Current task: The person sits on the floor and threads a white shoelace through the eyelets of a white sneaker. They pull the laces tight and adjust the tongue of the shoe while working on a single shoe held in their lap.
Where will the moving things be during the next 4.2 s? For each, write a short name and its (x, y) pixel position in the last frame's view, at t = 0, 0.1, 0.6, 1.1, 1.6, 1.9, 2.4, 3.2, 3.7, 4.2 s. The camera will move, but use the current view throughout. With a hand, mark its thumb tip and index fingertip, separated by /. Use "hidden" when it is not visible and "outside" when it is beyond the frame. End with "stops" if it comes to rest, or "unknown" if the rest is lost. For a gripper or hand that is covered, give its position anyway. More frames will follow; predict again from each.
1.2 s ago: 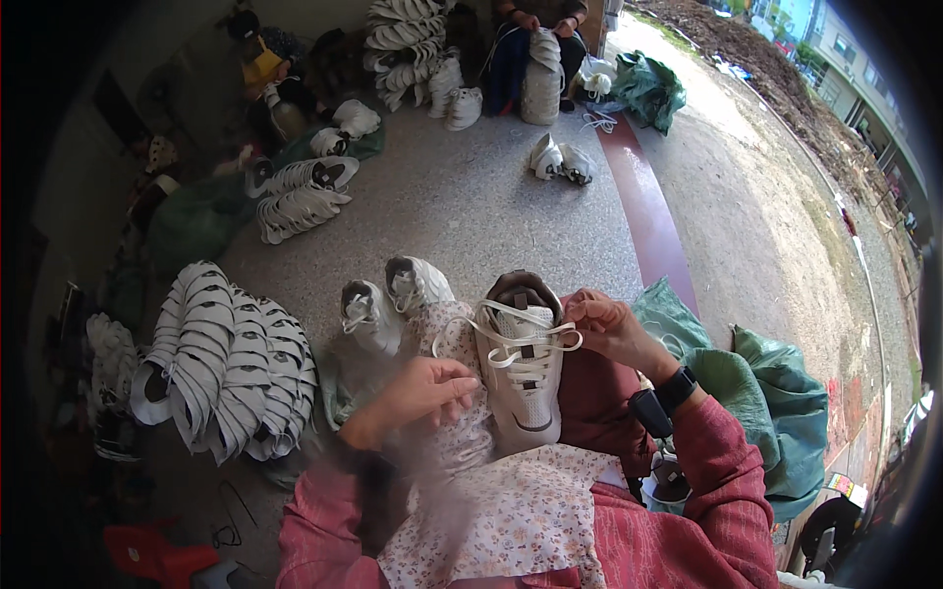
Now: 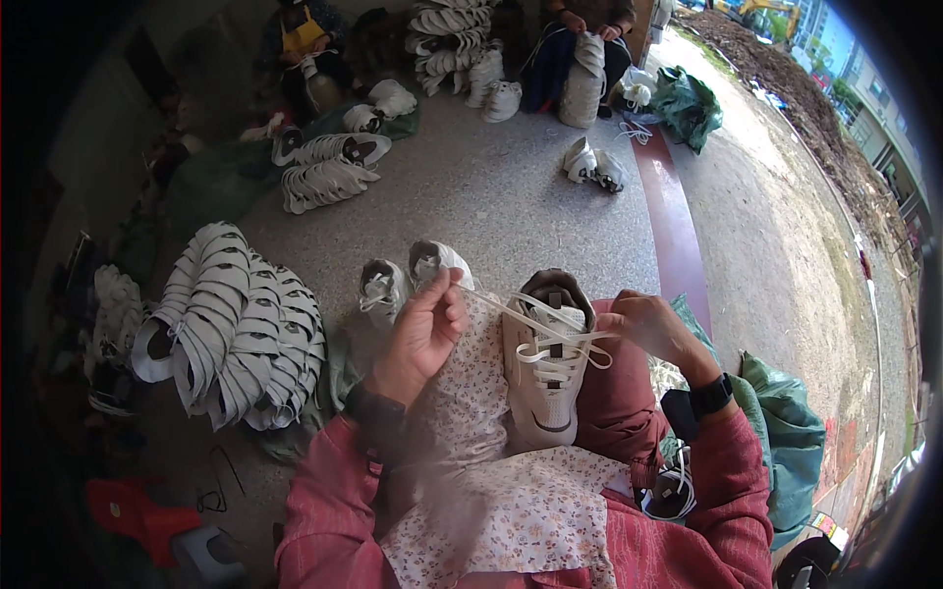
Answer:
white shoelace: (542, 331) (538, 330) (533, 348) (540, 354) (542, 355) (542, 356) (542, 356) (548, 352) (546, 352) (555, 348)
left hand: (438, 270)/(456, 274) (402, 266)/(416, 267) (445, 311)/(460, 320) (512, 330)/(505, 335) (514, 328)/(503, 329) (517, 335)/(509, 335) (509, 332)/(502, 332) (507, 350)/(509, 333) (502, 352)/(509, 341) (526, 341)/(532, 317)
right hand: (600, 326)/(612, 326) (602, 310)/(604, 308) (552, 333)/(549, 326) (546, 340)/(546, 332) (545, 340)/(545, 331) (541, 339)/(543, 330) (539, 338)/(538, 330) (540, 329)/(545, 326) (535, 330)/(538, 330) (534, 326)/(534, 322)

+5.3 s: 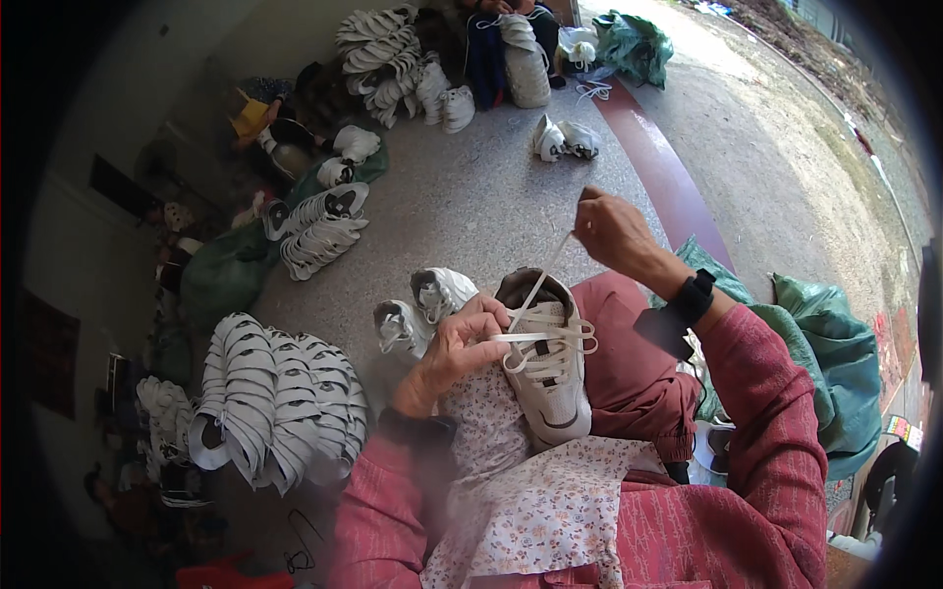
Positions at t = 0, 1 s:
left hand: (502, 346)/(496, 351) (532, 315)/(526, 299)
right hand: (578, 229)/(584, 232) (552, 280)/(550, 282)

